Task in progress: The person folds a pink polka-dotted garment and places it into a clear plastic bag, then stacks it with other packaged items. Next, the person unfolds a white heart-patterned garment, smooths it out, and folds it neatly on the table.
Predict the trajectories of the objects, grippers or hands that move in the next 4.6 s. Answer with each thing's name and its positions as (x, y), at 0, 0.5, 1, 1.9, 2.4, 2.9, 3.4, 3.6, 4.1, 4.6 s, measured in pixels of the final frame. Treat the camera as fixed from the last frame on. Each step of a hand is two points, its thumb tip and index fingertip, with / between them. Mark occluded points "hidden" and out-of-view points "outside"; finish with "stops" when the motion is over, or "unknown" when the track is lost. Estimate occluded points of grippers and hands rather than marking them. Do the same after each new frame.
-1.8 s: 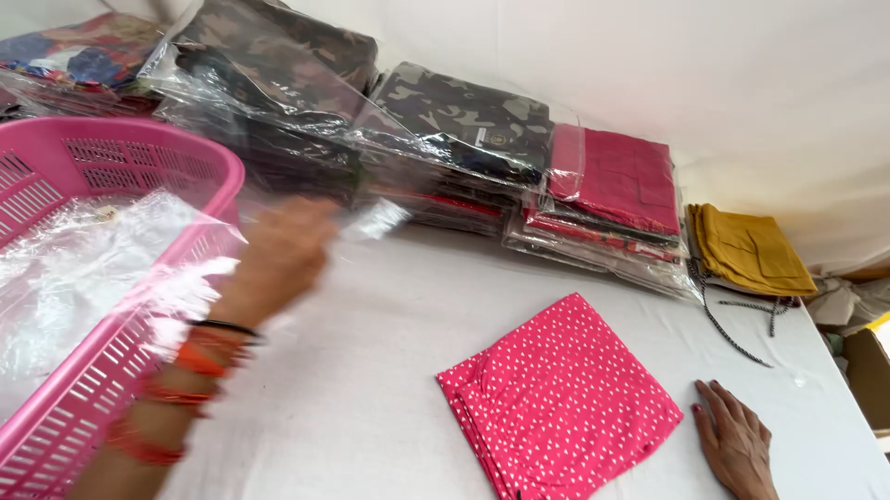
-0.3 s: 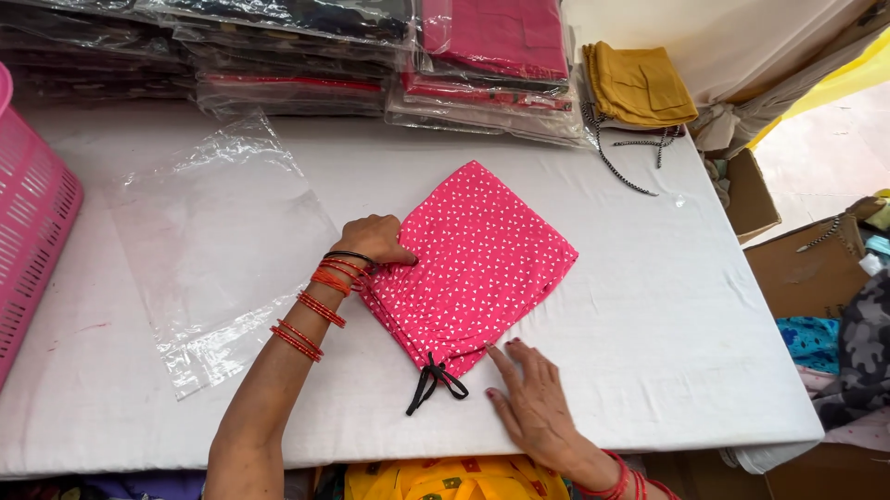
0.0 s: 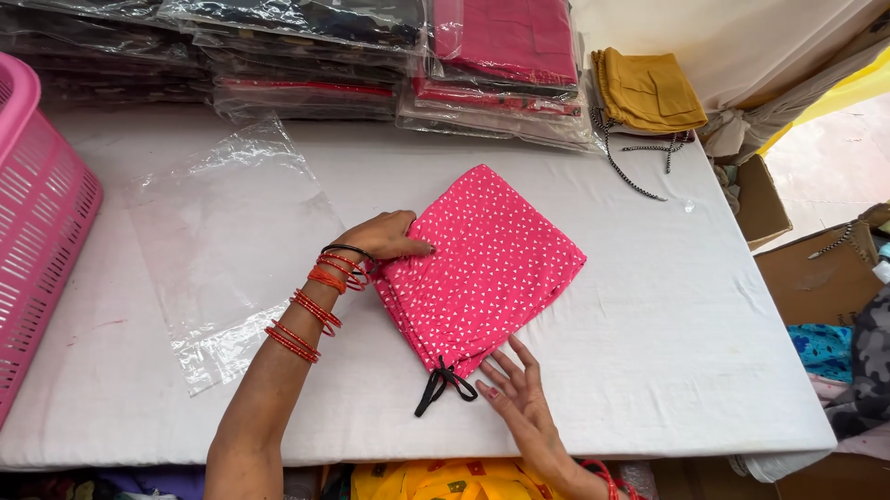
pink polka-dotted garment: (478, 269) (489, 262) (493, 268) (348, 270) (383, 273) (355, 250) (395, 227) (471, 218) (594, 224) (583, 228)
clear plastic bag: (234, 253) (234, 253) (234, 253) (234, 253) (234, 253) (234, 253) (234, 253) (152, 273) (223, 257) (191, 261)
left hand: (432, 250)/(410, 235) (468, 220)/(477, 170) (455, 222)/(461, 223) (344, 331)/(347, 317) (416, 344)/(419, 329) (407, 291)/(413, 281) (255, 385)/(227, 322) (257, 334)/(249, 320) (409, 268)/(404, 234) (266, 343)/(252, 314)
right hand: (487, 394)/(505, 338) (489, 368)/(461, 363) (563, 320)/(557, 305) (430, 262)/(421, 250) (468, 253)/(439, 233) (411, 340)/(413, 279) (466, 247)/(456, 231) (540, 220)/(534, 205) (674, 232)/(675, 213) (652, 228)/(651, 215)

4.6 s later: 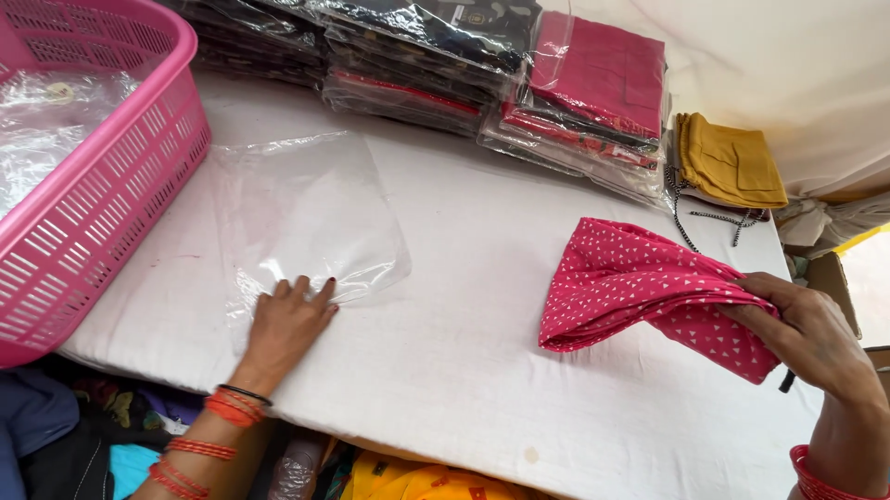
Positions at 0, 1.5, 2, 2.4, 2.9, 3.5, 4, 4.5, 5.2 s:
pink polka-dotted garment: (651, 289) (680, 317) (669, 320) (679, 328) (690, 329) (552, 221) (568, 274) (580, 291) (532, 289)
clear plastic bag: (309, 225) (407, 237) (254, 252) (366, 240) (379, 276) (389, 224) (413, 234) (418, 231) (388, 226)
left hand: (337, 314)/(331, 285) (449, 312)/(453, 308) (204, 203)/(193, 198) (456, 249)/(480, 238) (472, 322)/(508, 275) (506, 324)/(516, 291) (486, 320)/(503, 316) (451, 291)/(458, 291) (423, 262)/(444, 243)
right hand: (731, 303)/(732, 290) (759, 339)/(754, 328) (755, 343)/(748, 329) (766, 355)/(758, 336) (774, 349)/(771, 325) (670, 203)/(636, 190) (647, 294)/(636, 280) (656, 335)/(647, 316) (617, 360)/(601, 335)

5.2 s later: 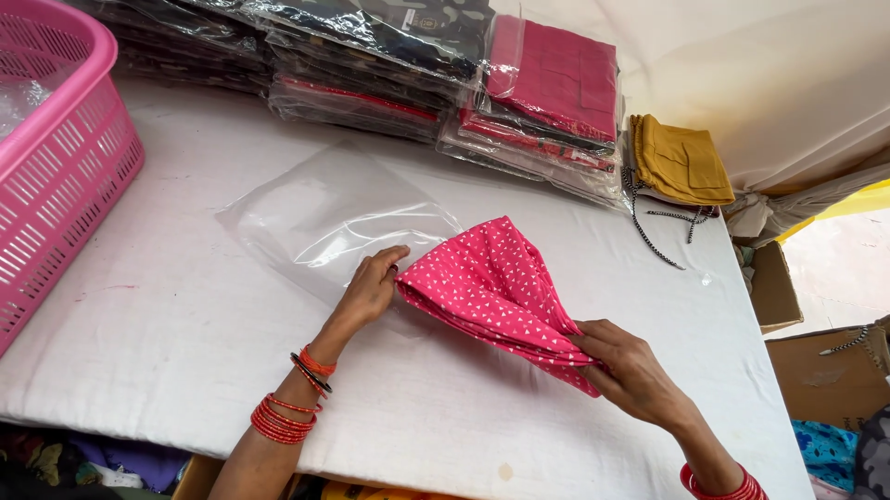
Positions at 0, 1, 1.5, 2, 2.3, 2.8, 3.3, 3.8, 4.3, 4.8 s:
pink polka-dotted garment: (498, 296) (515, 322) (522, 343) (520, 353) (519, 352) (492, 339) (434, 287) (420, 287) (432, 280) (425, 280)
clear plastic bag: (348, 236) (342, 255) (341, 256) (347, 251) (346, 255) (355, 243) (331, 235) (325, 236) (320, 234) (320, 243)
left hand: (386, 271)/(407, 251) (421, 330)/(447, 283) (423, 322)/(437, 277) (425, 308)/(438, 264) (422, 313)/(440, 268) (423, 305)/(448, 253) (396, 282)/(419, 243) (392, 281)/(409, 247) (392, 277)/(411, 248) (388, 294)/(412, 251)
right hand: (582, 363)/(567, 339) (607, 384)/(584, 330) (531, 286)/(536, 244) (495, 400)/(498, 334) (525, 364)/(499, 318) (495, 323)/(471, 293) (430, 262)/(414, 233) (478, 316)/(465, 258) (520, 259)/(534, 242) (494, 307)/(510, 274)

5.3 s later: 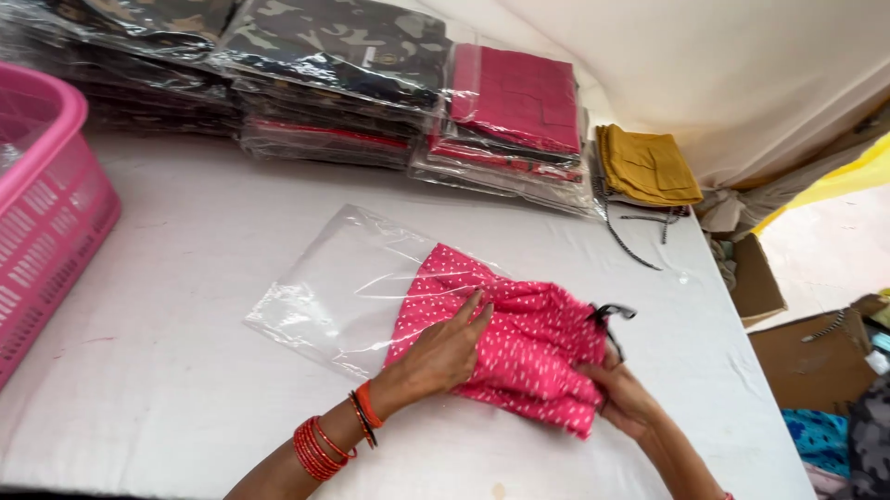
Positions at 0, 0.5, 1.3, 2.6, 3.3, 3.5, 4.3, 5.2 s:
pink polka-dotted garment: (498, 340) (445, 319) (355, 283) (354, 284) (354, 291) (353, 291) (395, 275) (398, 271)
clear plastic bag: (382, 299) (383, 298) (359, 298) (356, 294) (356, 301) (357, 301) (394, 284) (400, 280)
left hand: (464, 350)/(485, 300) (462, 351)/(478, 295) (451, 358)/(466, 295) (458, 355)/(474, 309) (484, 325)/(474, 291) (488, 326)/(482, 288) (486, 356)/(487, 298) (450, 321)/(453, 322)
right hand: (580, 362)/(578, 329) (522, 353)/(516, 328) (440, 307)/(424, 322) (426, 305)/(419, 266) (407, 339)/(390, 310) (381, 292)/(371, 251) (416, 277)/(422, 241) (501, 323)/(504, 305)

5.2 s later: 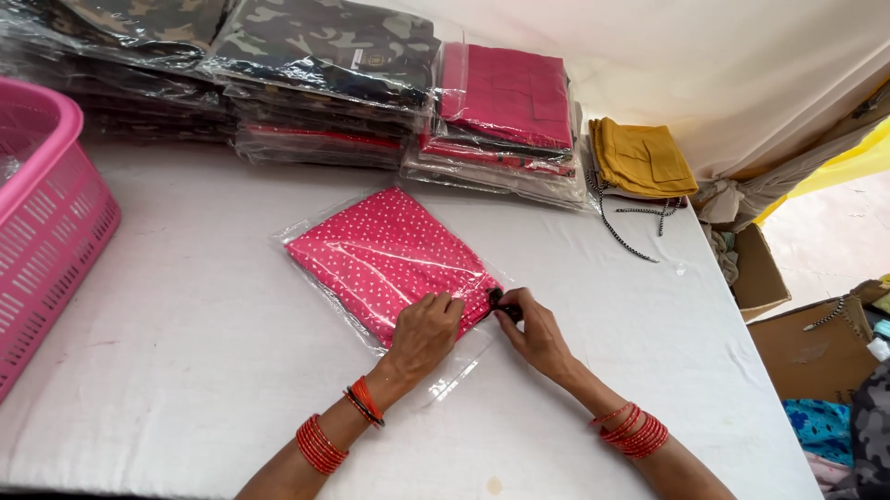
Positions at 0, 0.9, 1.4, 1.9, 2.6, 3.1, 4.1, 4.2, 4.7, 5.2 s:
pink polka-dotted garment: (394, 267) (392, 266) (403, 274) (413, 279) (429, 289) (437, 293) (421, 316) stops
clear plastic bag: (395, 275) (394, 277) (406, 283) (415, 288) (429, 296) (437, 293) (427, 316) (429, 316) (420, 317) (420, 317)
left hand: (447, 315)/(450, 316) (441, 347)/(454, 338) (392, 381)/(364, 392) (385, 377)/(380, 380) (387, 395)/(346, 341) (358, 378)/(372, 355) (324, 255)/(335, 252) (326, 250)/(336, 249) (383, 301)/(355, 262) (352, 301)/(326, 268)
right hand: (498, 315)/(500, 297) (520, 320)/(513, 307) (512, 272)/(514, 281) (529, 297)/(527, 304) (541, 330)/(530, 294) (554, 335)/(537, 308) (333, 425)/(332, 417) (325, 435)/(323, 413) (446, 287)/(449, 243) (453, 287)/(461, 245)

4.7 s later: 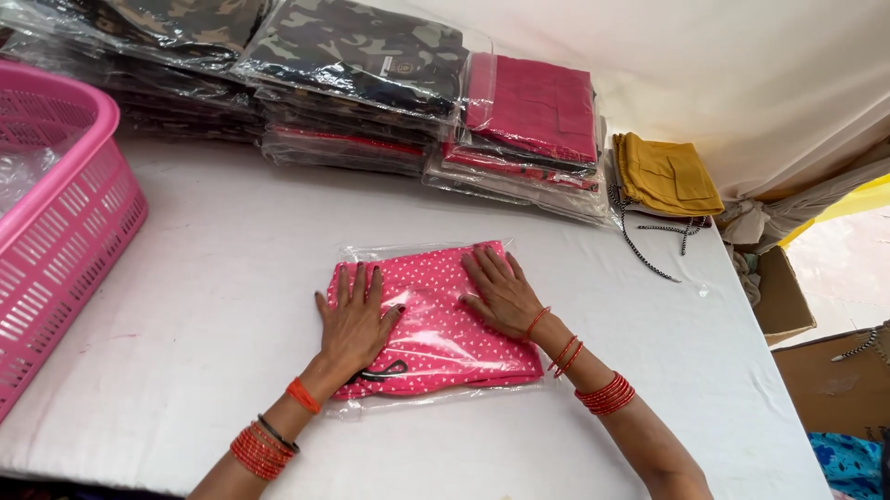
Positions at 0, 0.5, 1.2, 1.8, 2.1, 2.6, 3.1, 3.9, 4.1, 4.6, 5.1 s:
pink polka-dotted garment: (431, 322) (431, 322) (444, 335) (544, 343) (644, 237) (557, 121) (551, 117) (541, 115) stops
clear plastic bag: (434, 325) (434, 325) (447, 339) (548, 347) (645, 237) (558, 121) (551, 116) (541, 115) stops
left hand: (401, 309)/(375, 269) (370, 308)/(346, 274) (353, 365)/(344, 334) (430, 333)/(433, 297) (535, 217)/(541, 190) (492, 112)/(490, 88) (488, 127)/(501, 96) (510, 91)/(493, 73) (506, 96)/(488, 86) (507, 101)/(490, 86) (501, 107)/(496, 80)
right hand: (463, 298)/(467, 255) (470, 298)/(479, 257) (523, 338)/(538, 293) (632, 347)/(633, 303) (732, 259)/(748, 219) (622, 135)/(629, 115) (611, 138)/(618, 121) (566, 98)/(578, 83) (562, 108)/(569, 102) (559, 111)/(568, 103) (556, 121)/(569, 106)

